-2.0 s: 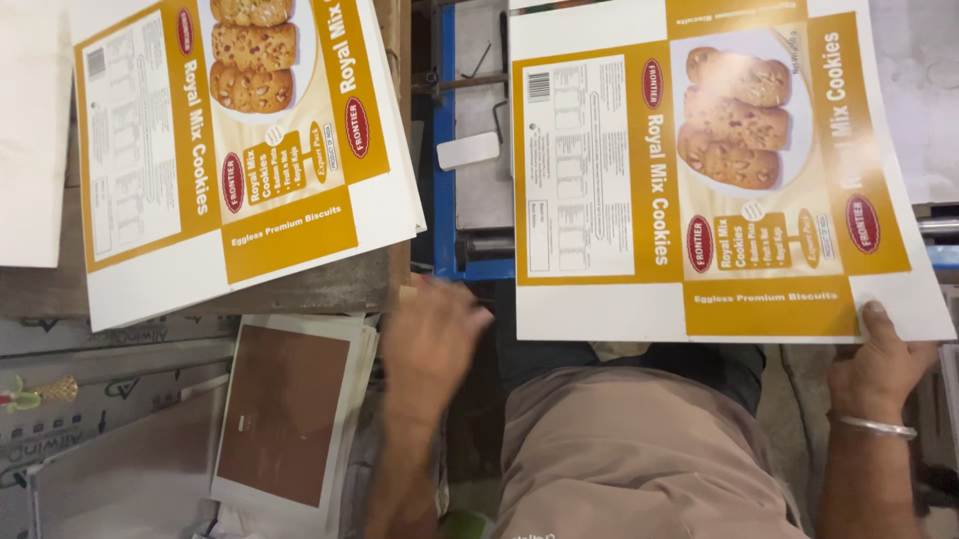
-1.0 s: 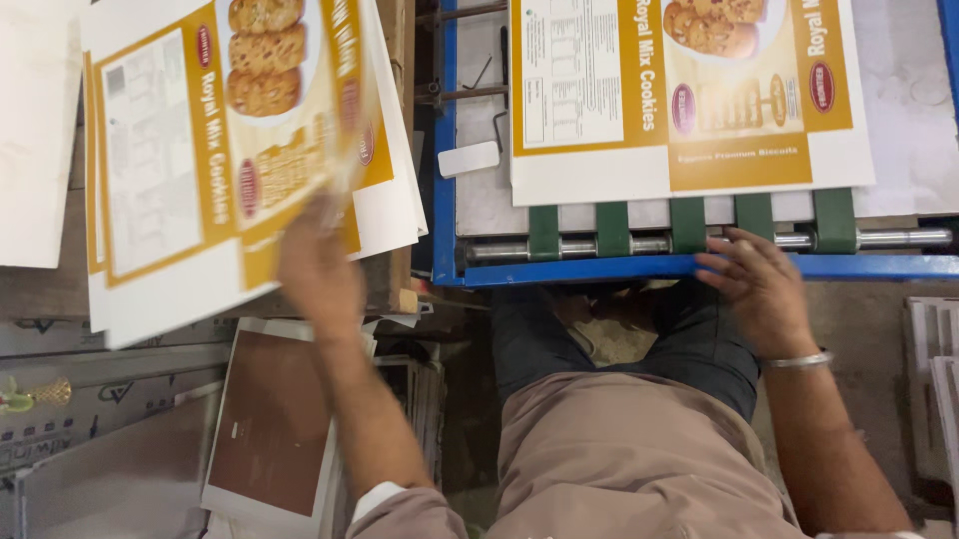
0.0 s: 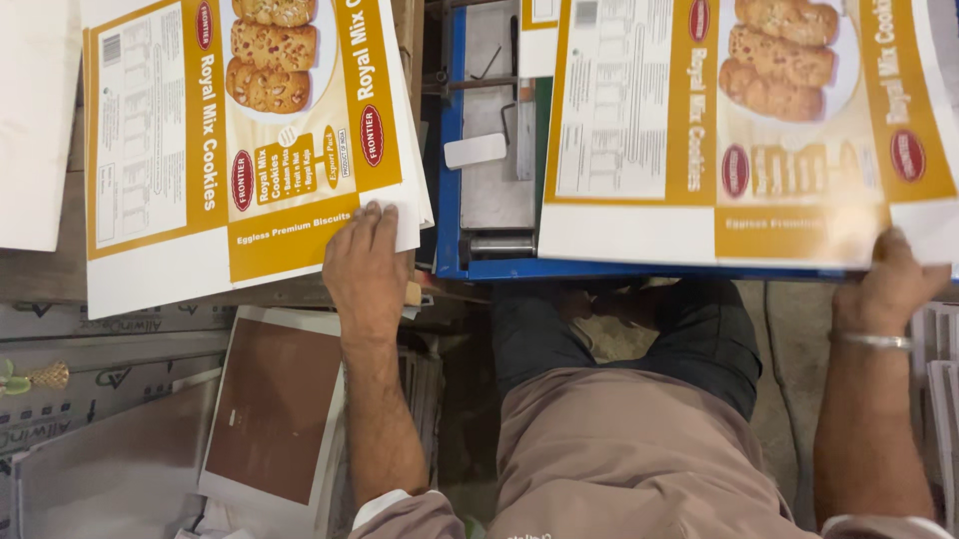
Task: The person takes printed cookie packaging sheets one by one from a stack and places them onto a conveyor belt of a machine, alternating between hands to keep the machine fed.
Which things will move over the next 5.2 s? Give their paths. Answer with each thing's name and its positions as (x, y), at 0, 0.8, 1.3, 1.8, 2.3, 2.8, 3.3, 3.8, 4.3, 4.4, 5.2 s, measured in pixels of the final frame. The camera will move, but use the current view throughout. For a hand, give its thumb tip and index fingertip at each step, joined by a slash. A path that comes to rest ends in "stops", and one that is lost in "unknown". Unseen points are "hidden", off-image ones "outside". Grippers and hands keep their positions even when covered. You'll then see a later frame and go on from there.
printed cookie packaging sheet: (749, 105) (721, 135) (715, 64) (715, 64) (715, 64) hidden hidden hidden hidden hidden hidden
printed cookie packaging sheet: (247, 120) (247, 120) (247, 120) (382, 133) (631, 102) (715, 163) (715, 136) (677, 58) stops
printed cookie packaging sheet: hidden hidden hidden (232, 115) (232, 115) (232, 115) (232, 115) (229, 116) (298, 123) (350, 119) (729, 117)
left hand: (397, 239)/(389, 205) (387, 237)/(371, 213) (386, 256)/(369, 217) (550, 274)/(545, 226) (427, 239)/(380, 191) (393, 224)/(378, 201) (389, 227)/(377, 205) (359, 237)/(345, 205) (448, 233)/(432, 191) (528, 248)/(509, 204) (392, 222)/(375, 192)
right hand: (885, 232)/(921, 204) (853, 251)/(881, 233) (788, 253)/(779, 241) (612, 268)/(590, 246) (835, 203)/(864, 170) (878, 299)/(902, 272) (875, 258)/(901, 229) (818, 251)/(805, 243) (658, 249)/(637, 224) (619, 262)/(595, 235) (885, 252)/(915, 226)

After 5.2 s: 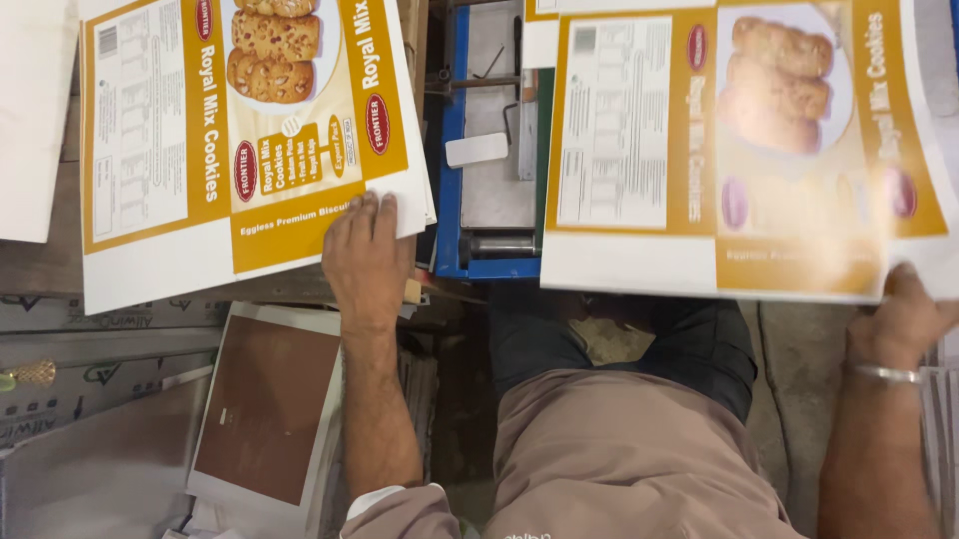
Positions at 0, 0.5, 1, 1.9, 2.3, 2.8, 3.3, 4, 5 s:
printed cookie packaging sheet: (742, 127) (719, 175) (716, 101) (742, 40) (742, 40) hidden hidden hidden hidden
printed cookie packaging sheet: (247, 108) (247, 108) (247, 108) (456, 105) (677, 92) (731, 176) (718, 134) (699, 56) (699, 56)
printed cookie packaging sheet: hidden hidden hidden (255, 111) (255, 111) (255, 111) (255, 111) (220, 102) (707, 108)
left hand: (404, 227)/(388, 196) (405, 243)/(390, 206) (406, 253)/(388, 209) (600, 290)/(589, 235) (424, 247)/(401, 205) (407, 241)/(387, 201) (402, 251)/(384, 211) (333, 214)/(326, 176) (390, 224)/(377, 203)
right hand: (896, 266)/(927, 240) (864, 312)/(890, 285) (831, 247)/(819, 237) (631, 243)/(620, 219) (840, 207)/(873, 179) (858, 319)/(897, 291) (857, 253)/(880, 239) (738, 252)/(720, 236) (866, 236)/(894, 206)

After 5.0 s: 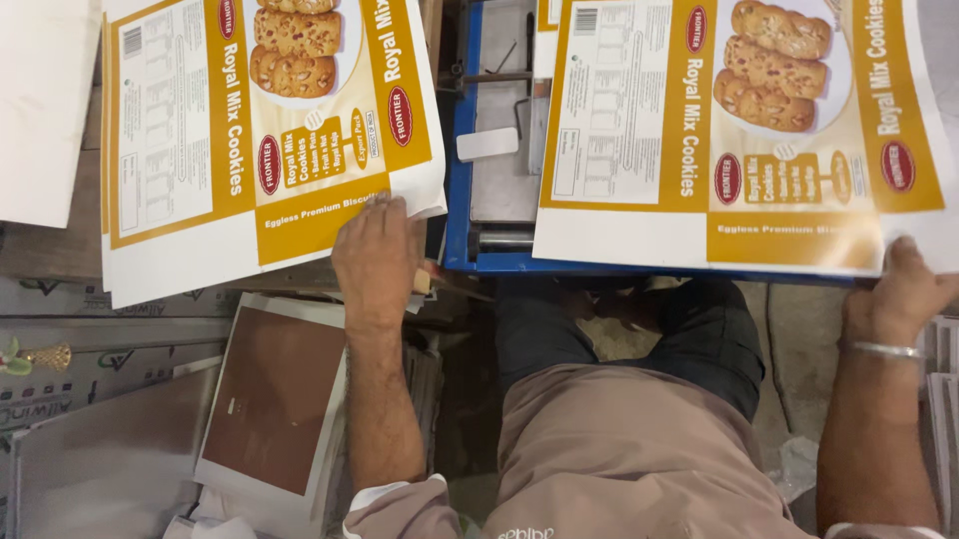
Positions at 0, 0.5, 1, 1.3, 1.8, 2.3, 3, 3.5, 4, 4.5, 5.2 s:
printed cookie packaging sheet: (734, 108) (740, 183) (767, 104) outside stops
printed cookie packaging sheet: (270, 108) (270, 108) (270, 108) (270, 108) (386, 103) (499, 98) (858, 106) (805, 17) outside outside outside
printed cookie packaging sheet: hidden hidden hidden hidden hidden (307, 64) (307, 64) (307, 64) (307, 64) (290, 27) (629, 20)
left hand: (410, 222)/(397, 201) (423, 232)/(405, 204) (416, 243)/(399, 217) (475, 217)/(448, 185) (644, 252)/(624, 203) (669, 264)/(650, 201) (458, 208)/(458, 178) (436, 198)/(419, 169) (442, 167)/(403, 136) (427, 163)/(413, 124) (472, 203)/(435, 161)
right hand: (895, 239)/(925, 208) (873, 332)/(907, 307) (870, 213)/(880, 193) (842, 242)/(829, 230) (722, 275)/(707, 264) (656, 214)/(633, 196) (910, 267)/(940, 243) (881, 236)/(904, 210) (856, 171)/(834, 178) (710, 110)/(703, 116) (823, 61)/(825, 45)

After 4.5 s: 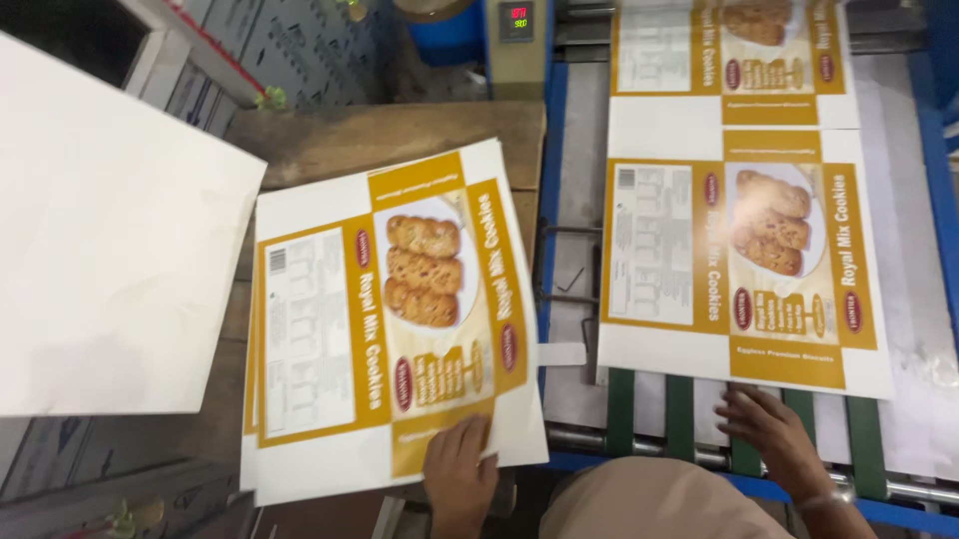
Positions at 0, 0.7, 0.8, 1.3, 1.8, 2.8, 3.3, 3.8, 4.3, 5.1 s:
printed cookie packaging sheet: (390, 322) (665, 310) (712, 308) (793, 394) (812, 347) (879, 343) (879, 343) hidden hidden hidden
printed cookie packaging sheet: hidden (377, 322) (377, 322) (377, 322) (377, 322) (606, 356) (863, 393) (901, 508) (901, 439) outside
left hand: (495, 447)/(487, 414) (543, 514)/(509, 463) (529, 529)/(491, 470) (491, 466)/(483, 451) (499, 482)/(495, 459) outside/(677, 494) (522, 457)/(516, 436) (516, 472)/(514, 446) (512, 470)/(511, 446) (467, 488)/(470, 455)
right hand: (743, 398)/(734, 389) (842, 387)/(839, 366) (884, 402)/(875, 385) outside outside (797, 471)/(790, 435) outside outside (955, 479)/(954, 464) (853, 514)/(828, 487)

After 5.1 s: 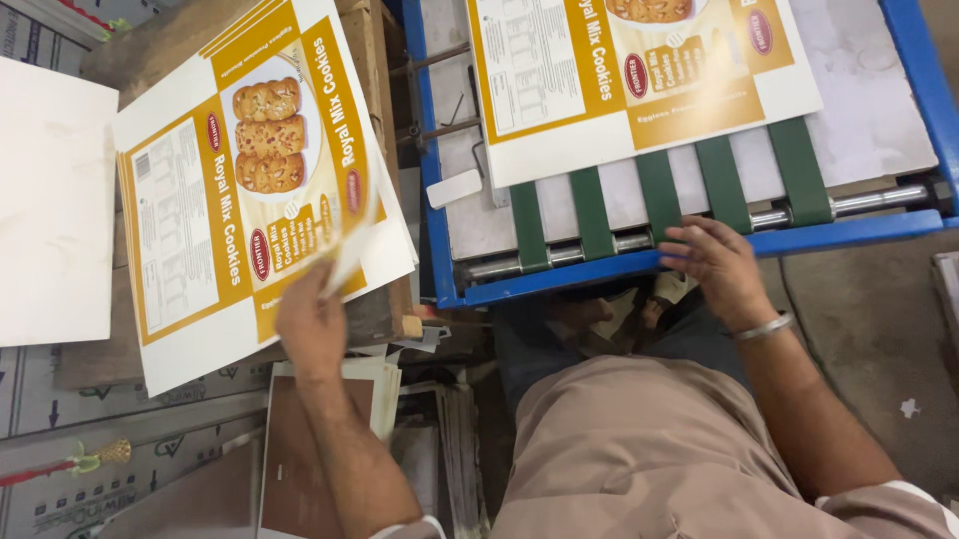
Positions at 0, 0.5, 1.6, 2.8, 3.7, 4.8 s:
printed cookie packaging sheet: (247, 202) (438, 137) (672, 119) (706, 41) hidden hidden
printed cookie packaging sheet: (387, 240) (387, 240) (387, 240) (481, 139) (673, 173) (576, 63)
printed cookie packaging sheet: hidden hidden hidden (207, 198) (207, 198) (158, 189)
left hand: (332, 291)/(325, 261) (545, 284)/(517, 241) (384, 270)/(369, 251) (507, 283)/(460, 229) (393, 272)/(371, 238) (327, 271)/(312, 238)
right hand: (694, 229)/(680, 219) (634, 209)/(630, 183) (834, 198)/(856, 171) (697, 189)/(696, 156) (860, 285)/(878, 249) (638, 227)/(625, 217)

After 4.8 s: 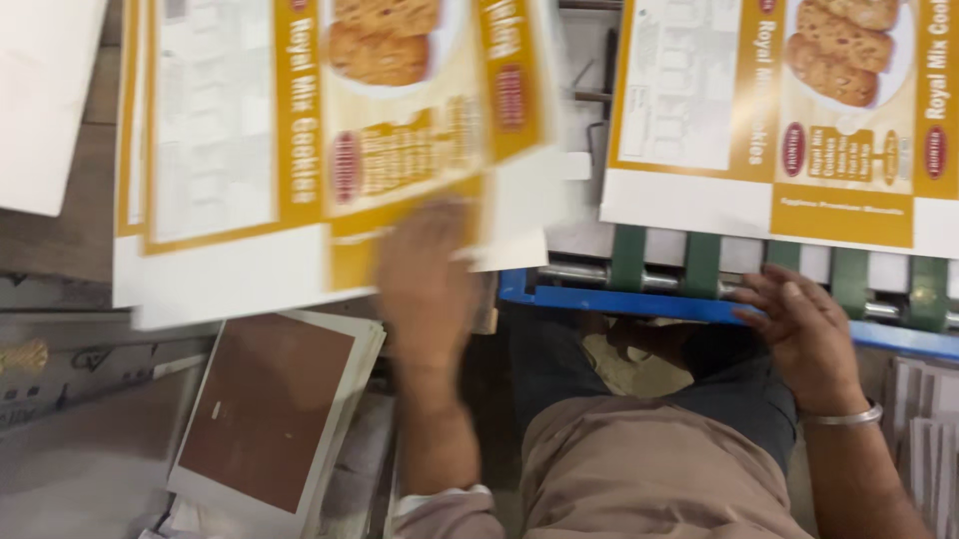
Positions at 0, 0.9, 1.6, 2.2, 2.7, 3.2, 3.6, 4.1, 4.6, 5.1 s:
printed cookie packaging sheet: (345, 105) hidden (864, 175) (916, 96) (916, 96) (916, 96) (916, 96) hidden hidden hidden
printed cookie packaging sheet: (129, 195) (129, 195) (129, 195) (129, 195) (454, 106) (784, 136) (896, 137) (912, 226) (912, 138) outside
left hand: (466, 252)/(465, 210) (451, 212)/(444, 175) (455, 233)/(456, 203) (464, 241)/(461, 206) (558, 234)/(559, 193) (583, 266)/(552, 210) (504, 225)/(497, 199) (485, 236)/(481, 204) (476, 237)/(478, 211) (450, 237)/(455, 194)

